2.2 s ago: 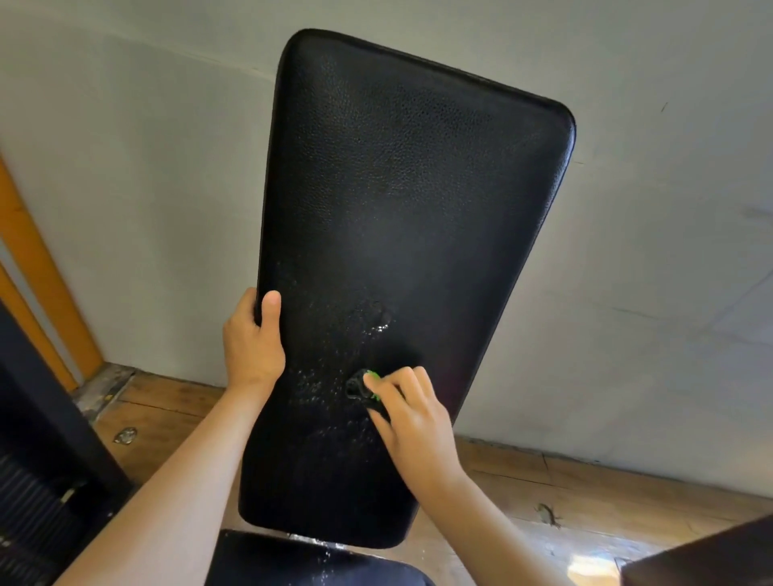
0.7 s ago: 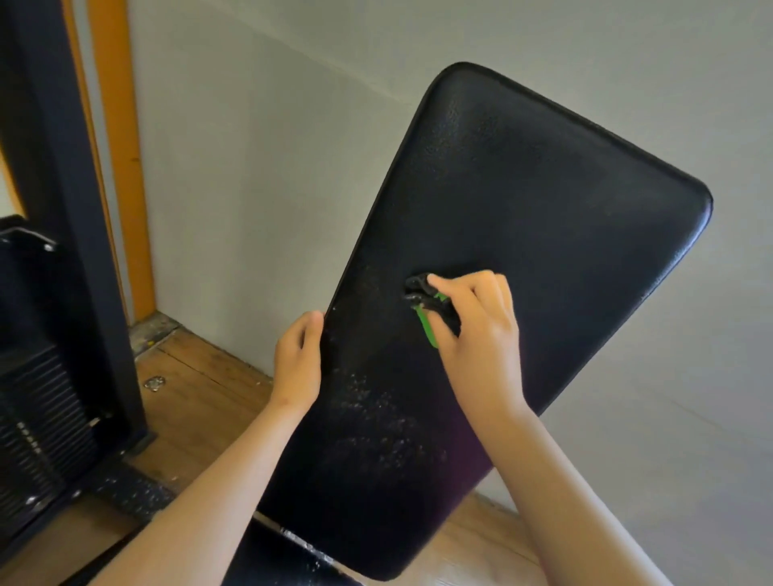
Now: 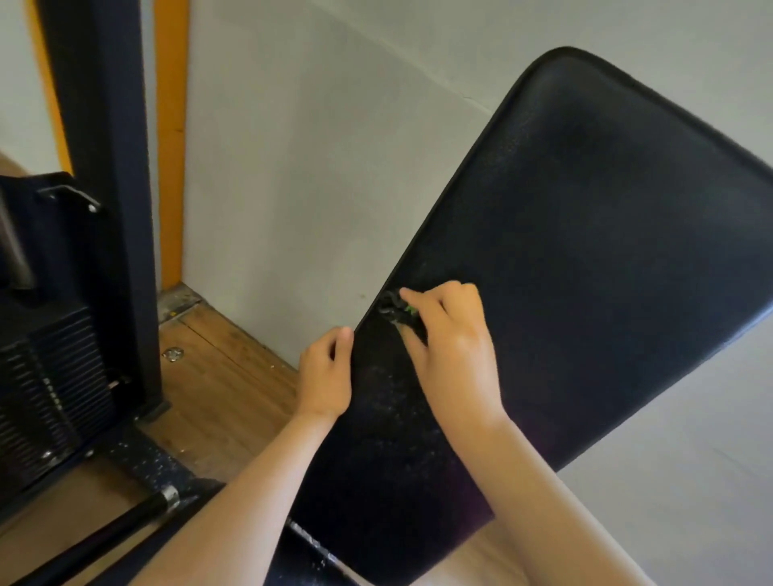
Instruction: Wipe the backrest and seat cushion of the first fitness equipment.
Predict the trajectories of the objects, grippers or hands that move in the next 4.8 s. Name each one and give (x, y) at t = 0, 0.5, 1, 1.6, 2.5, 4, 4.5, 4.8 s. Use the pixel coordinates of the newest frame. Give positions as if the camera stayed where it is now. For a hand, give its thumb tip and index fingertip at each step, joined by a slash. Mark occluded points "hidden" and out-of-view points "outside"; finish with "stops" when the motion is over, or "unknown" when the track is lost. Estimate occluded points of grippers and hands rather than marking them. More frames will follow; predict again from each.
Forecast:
green and black cleaning cloth: (400, 311) (349, 318) (454, 315) (389, 407) (407, 451) (381, 374) (336, 471) (443, 433)
left hand: (349, 322)/(355, 359) (318, 370)/(336, 374) (307, 378)/(325, 398) (306, 374)/(323, 404) (436, 496)/(410, 439) (395, 374)/(381, 365) (345, 466)/(334, 466) (453, 432)/(438, 418)
right hand: (404, 324)/(414, 289) (359, 339)/(357, 314) (447, 316)/(462, 285) (392, 424)/(397, 393) (379, 485)/(402, 453) (535, 474)/(529, 441) (537, 477)/(526, 441) (541, 478)/(527, 444)

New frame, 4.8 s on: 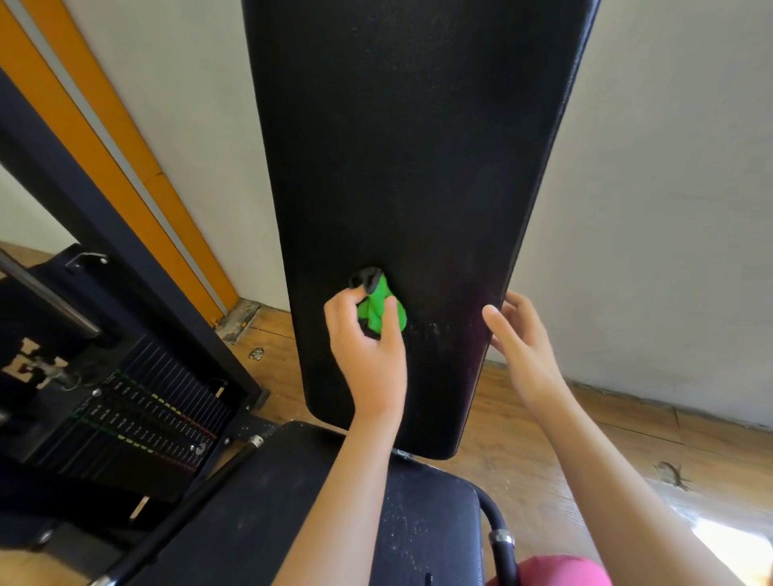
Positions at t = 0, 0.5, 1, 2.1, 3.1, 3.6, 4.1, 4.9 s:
green and black cleaning cloth: (378, 303) (364, 392) (405, 320) (437, 370) (461, 388) (459, 361) (388, 435) (357, 422)
left hand: (387, 299)/(370, 293) (372, 388)/(361, 382) (419, 317)/(399, 305) (443, 380)/(436, 358) (475, 386)/(462, 378) (471, 351)/(451, 352) (396, 427)/(384, 426) (363, 414)/(349, 407)
right hand: (485, 306)/(491, 287) (487, 306)/(493, 286) (486, 308)/(492, 287) (495, 316)/(488, 295) (502, 315)/(488, 297) (493, 319)/(489, 298) (480, 323)/(492, 296) (443, 378)/(479, 332)

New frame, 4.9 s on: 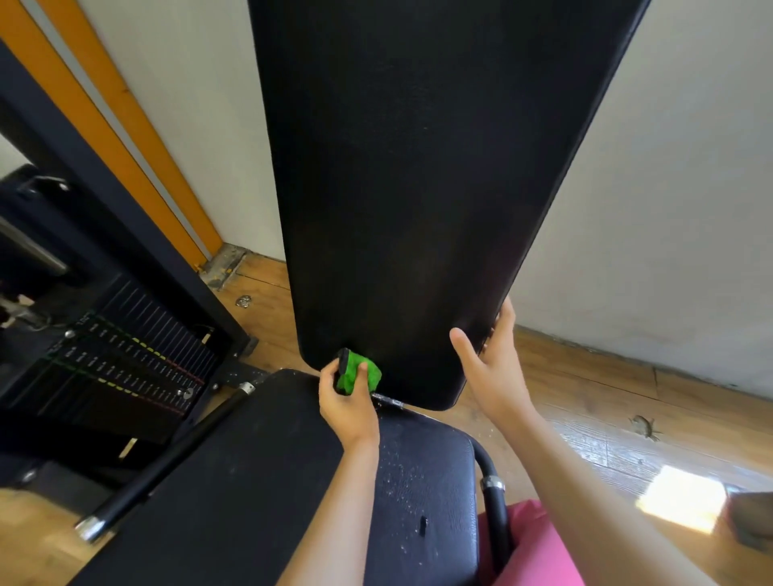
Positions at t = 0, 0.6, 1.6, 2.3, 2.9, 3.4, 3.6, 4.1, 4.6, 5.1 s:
green and black cleaning cloth: (355, 372) (291, 288) (394, 395) (436, 338) (346, 392) (281, 370) (298, 372) (395, 422) (346, 426) (453, 559)
left hand: (362, 365)/(346, 357) (296, 281)/(291, 282) (398, 392)/(385, 386) (445, 328)/(428, 325) (356, 393)/(349, 380) (283, 370)/(279, 361) (301, 373)/(296, 370) (400, 425)/(393, 401) (343, 436)/(339, 416) (454, 558)/(457, 535)
right hand: (452, 330)/(494, 282) (454, 328)/(487, 290) (462, 340)/(483, 300) (466, 330)/(480, 301) (469, 332)/(484, 302) (438, 454)/(451, 424) (425, 467)/(446, 425) (436, 482)/(446, 433) (430, 518)/(437, 463) (465, 495)/(444, 465)

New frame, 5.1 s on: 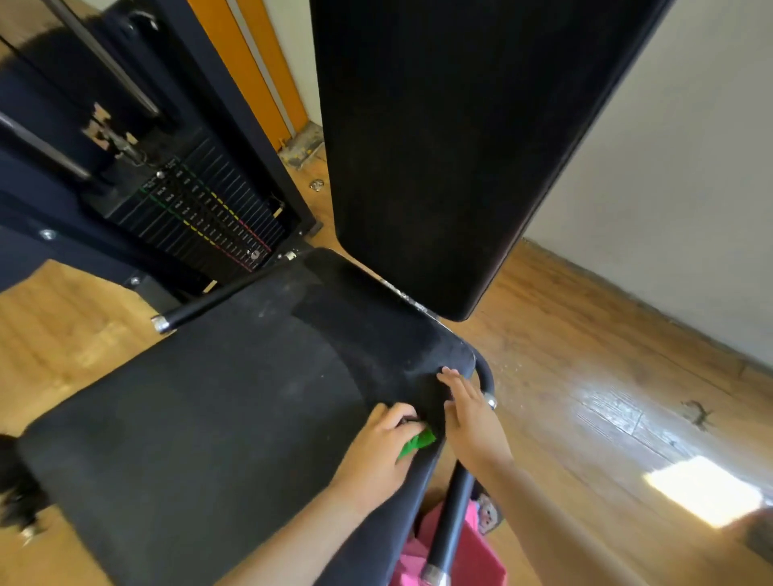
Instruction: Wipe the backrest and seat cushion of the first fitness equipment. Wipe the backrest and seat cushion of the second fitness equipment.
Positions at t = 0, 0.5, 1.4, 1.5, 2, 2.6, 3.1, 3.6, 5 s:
green and black cleaning cloth: (417, 439) (355, 417) (289, 278) (302, 296) (359, 431) outside hidden hidden hidden
left hand: (417, 438)/(428, 424) (346, 428)/(354, 415) (281, 284)/(283, 269) (293, 304)/(297, 287) (355, 436)/(371, 406) outside unknown
right hand: (448, 398)/(438, 368) (424, 430)/(436, 397) (415, 423)/(431, 394) (413, 424)/(430, 393) (402, 482)/(417, 437) outside unknown

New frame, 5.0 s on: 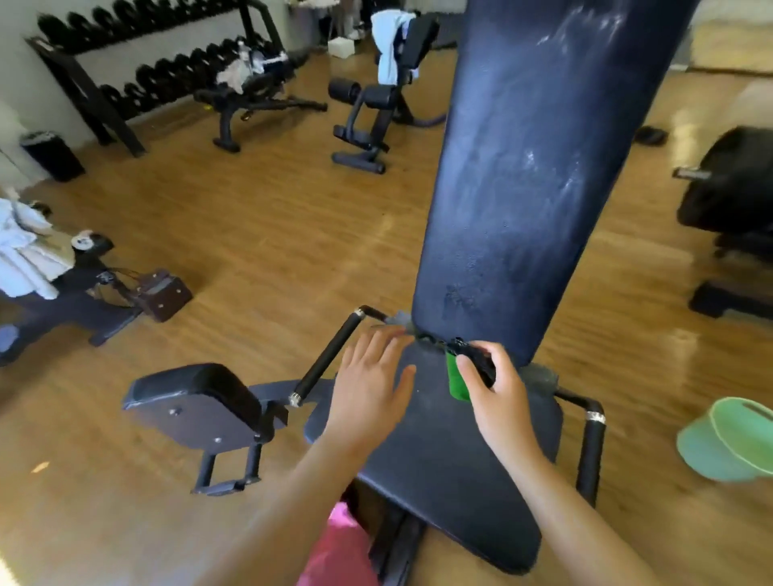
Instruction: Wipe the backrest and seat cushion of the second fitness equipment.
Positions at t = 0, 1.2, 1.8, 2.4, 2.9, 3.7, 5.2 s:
green and black cleaning cloth: (467, 366) outside outside outside outside (606, 232) (551, 339)
left hand: (410, 364)/(408, 341) outside outside outside (514, 18)/outside (502, 139)/(485, 99) (472, 271)/(457, 232)
right hand: (458, 356)/(461, 348) outside outside outside outside (611, 220)/(603, 222) (554, 331)/(554, 329)

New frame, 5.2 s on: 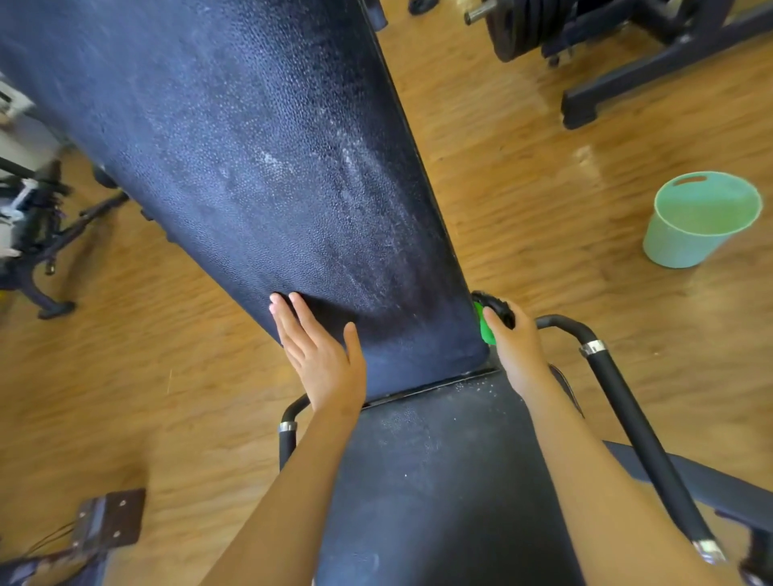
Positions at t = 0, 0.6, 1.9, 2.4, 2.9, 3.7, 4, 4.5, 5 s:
green and black cleaning cloth: (490, 317) (481, 342) outside outside outside (15, 69) (192, 253) (212, 270) (286, 334)
left hand: (347, 323)/(290, 297) (357, 349)/(320, 311) outside outside outside outside/(6, 47) (192, 235)/(195, 241) (210, 255)/(217, 267) (278, 321)/(290, 322)
right hand: (486, 306)/(484, 302) (475, 335)/(474, 327) (28, 102)/outside outside outside (134, 207)/(86, 115) (208, 235)/(164, 161) (241, 291)/(203, 232) (305, 322)/(277, 276)

